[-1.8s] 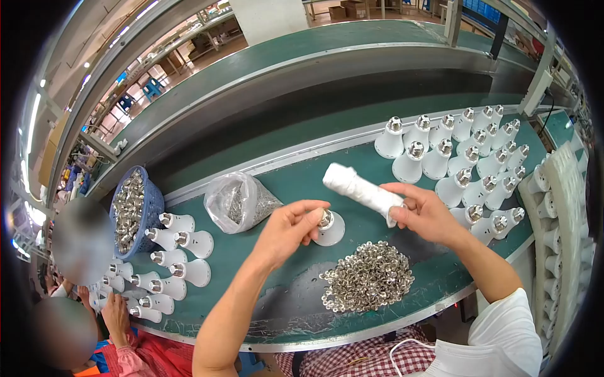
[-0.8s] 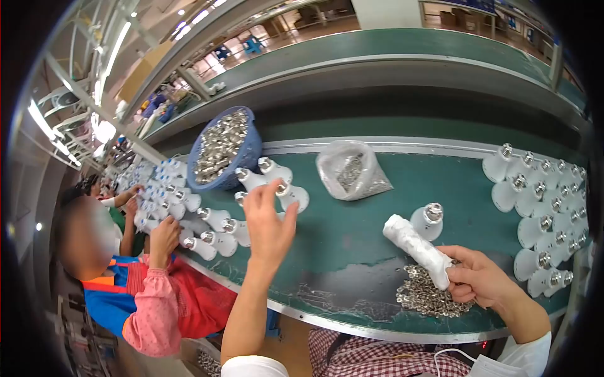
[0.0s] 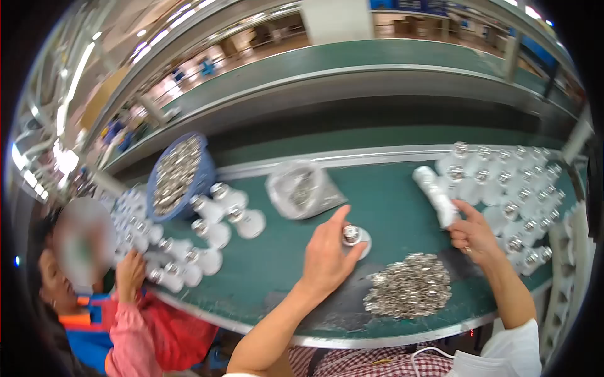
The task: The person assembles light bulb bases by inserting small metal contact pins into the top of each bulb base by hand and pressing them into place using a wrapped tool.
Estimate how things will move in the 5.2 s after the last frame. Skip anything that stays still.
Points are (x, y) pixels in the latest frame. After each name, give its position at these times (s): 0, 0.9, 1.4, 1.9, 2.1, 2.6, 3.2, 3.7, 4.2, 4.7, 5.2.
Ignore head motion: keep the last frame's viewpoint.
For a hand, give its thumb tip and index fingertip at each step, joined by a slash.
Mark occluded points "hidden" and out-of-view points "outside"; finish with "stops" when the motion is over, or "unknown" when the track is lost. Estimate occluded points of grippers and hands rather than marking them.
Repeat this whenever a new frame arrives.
screwdriver with white wrapped handle: (437, 198) (438, 181) (443, 193) stops
white bulb housing with metal cap: (454, 182) (468, 194) stops
white bulb housing with metal cap: (355, 239) (372, 241) stops
left hand: (361, 244)/(345, 207) (299, 194)/(300, 189) (289, 186)/(288, 184) (388, 236)/(385, 233) (395, 238)/(395, 232) (405, 235)/(408, 230) (404, 194)/(405, 182) (394, 244)/(394, 238) (386, 252)/(379, 250) (386, 264)/(377, 264) (389, 258)/(385, 245)
right hand: (451, 226)/(450, 202) (444, 201)/(442, 190) (456, 221)/(460, 202) (405, 246)/(411, 236) (410, 244)/(418, 238) (418, 233)/(418, 229) (433, 207)/(432, 214) (411, 238)/(413, 234) (407, 240)/(408, 240) (398, 257)/(405, 253) (393, 248)/(391, 257)

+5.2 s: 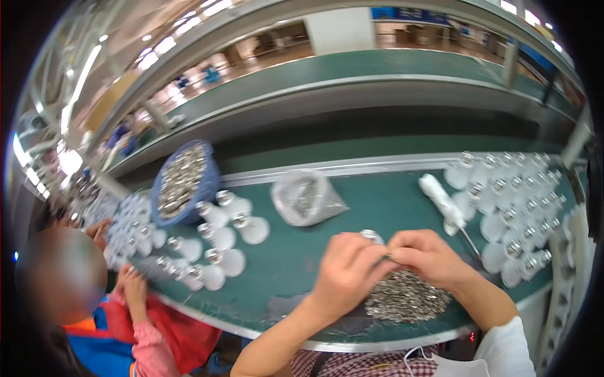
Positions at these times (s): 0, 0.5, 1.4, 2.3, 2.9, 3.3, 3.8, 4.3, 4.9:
left hand: (389, 262)/(384, 249) (387, 257)/(388, 245) (372, 247)/(361, 223) (354, 232)/(366, 244) (366, 245)/(359, 229) (367, 242)/(362, 231) (363, 229)/(366, 227) (366, 227)/(367, 228) (361, 284)/(361, 278)
right hand: (392, 253)/(391, 262) (392, 247)/(387, 256) (373, 231)/(379, 230) (364, 234)/(369, 234) (375, 230)/(380, 228) (374, 231)/(380, 228) (378, 225)/(385, 222) (441, 217)/(443, 212) (449, 224)/(453, 203)

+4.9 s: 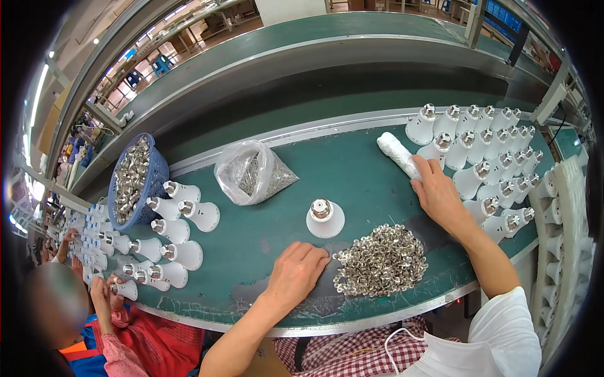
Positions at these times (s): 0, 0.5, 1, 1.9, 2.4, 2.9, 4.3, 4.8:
screwdriver with white wrapped handle: (402, 158) (398, 168) (390, 182) (339, 192) (312, 265) (387, 168) (407, 160) (407, 160)
white bulb housing with metal cap: (325, 218) (325, 218) (328, 217) (326, 220) (317, 222) (403, 152) (412, 133) (412, 133)
white bulb housing with metal cap: (201, 214) (201, 214) (201, 214) (201, 214) (202, 214) (256, 233) (310, 225) (310, 225)
left hand: (325, 260)/(324, 254) (317, 205)/(317, 198) (320, 200)/(318, 195) (326, 224)/(315, 214) (197, 206)/(178, 187) (256, 232)/(227, 200) (246, 167)/(245, 161) (280, 182)/(284, 181)
right hand: (416, 184)/(418, 160) (414, 195)/(413, 168) (409, 206)/(408, 175) (384, 221)/(372, 190) (346, 273)/(328, 254) (408, 179)/(400, 170) (392, 203)/(387, 186) (380, 215)/(382, 196)

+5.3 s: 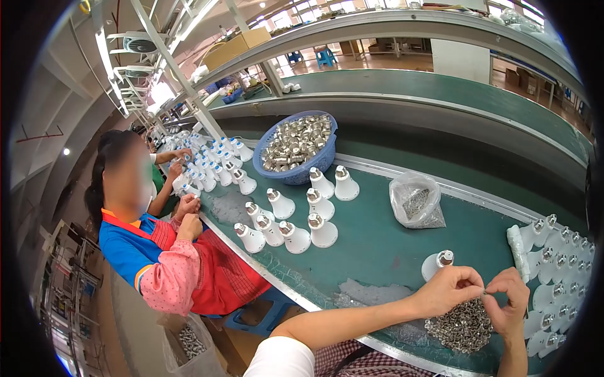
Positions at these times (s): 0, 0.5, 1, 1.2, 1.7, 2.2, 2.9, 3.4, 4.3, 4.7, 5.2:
left hand: (480, 291)/(479, 290) (480, 276)/(479, 274) (479, 297)/(483, 288) (472, 295)/(478, 288) (463, 290)/(468, 287) (462, 293)/(468, 289) (465, 288)/(475, 280) (465, 296)/(475, 283) (444, 271)/(445, 244) (447, 266)/(450, 245) (448, 264)/(448, 249)
right hand: (484, 296)/(492, 292) (521, 273)/(522, 282) (492, 285)/(489, 291) (484, 290)/(480, 298) (475, 291)/(480, 289) (473, 294)/(471, 298) (475, 285)/(469, 289) (472, 287)/(465, 294) (465, 260)/(466, 262) (460, 255)/(465, 260) (457, 253)/(463, 257)

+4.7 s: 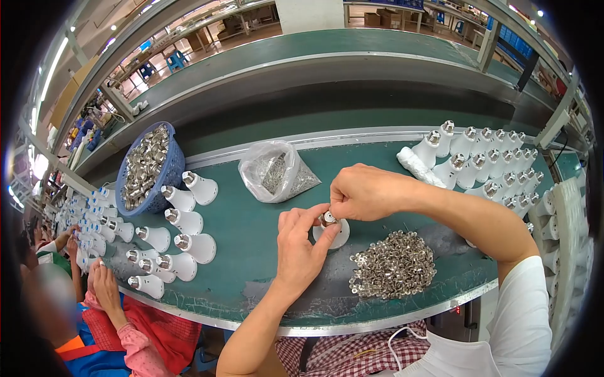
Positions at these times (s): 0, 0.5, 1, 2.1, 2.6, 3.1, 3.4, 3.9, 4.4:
screwdriver with white wrapped handle: (419, 169) (419, 169) (419, 169) (419, 169) (419, 169) (419, 169) (422, 175) (419, 181) (389, 208)
small metal contact pin: hidden hidden hidden hidden hidden (322, 222) (334, 211) (335, 215) hidden
left hand: (335, 227)/(327, 205) (335, 226)/(326, 209) (327, 221)/(327, 207) (350, 260)/(350, 253) (349, 261)/(350, 253) (320, 231)/(317, 218) (328, 216)/(330, 208) (332, 211)/(331, 204) (337, 216)/(338, 211)
right hand: (343, 211)/(354, 212) (338, 211)/(350, 210) (341, 210)/(344, 207) (429, 200)/(427, 172) (433, 200)/(429, 176) (431, 205)/(429, 179) (430, 206)/(430, 179) (425, 209)/(428, 177) (409, 231)/(399, 200)

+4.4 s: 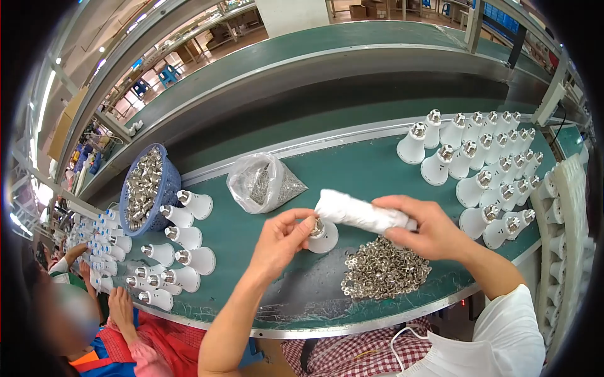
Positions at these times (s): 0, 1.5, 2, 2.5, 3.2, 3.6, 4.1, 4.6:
screwdriver with white wrapped handle: (364, 213) (398, 173) (409, 181) stops
white bulb housing with metal cap: (321, 235) (415, 158) (422, 163) stops
white bulb housing with metal cap: (197, 260) (244, 249) (317, 219) stops
left hand: (317, 223)/(320, 218) (241, 256)/(230, 232) (343, 248)/(340, 231) (266, 187)/(265, 181) (323, 257)/(320, 251) (330, 263)/(325, 259) (353, 251)/(364, 260) (361, 261)/(365, 262)
right hand: (390, 234)/(377, 202) (409, 183)/(402, 172) (427, 211)/(422, 188) (408, 200)/(407, 187) (406, 217)/(409, 215) (406, 213)/(407, 213) (369, 252)/(373, 254) (376, 255)/(380, 252)

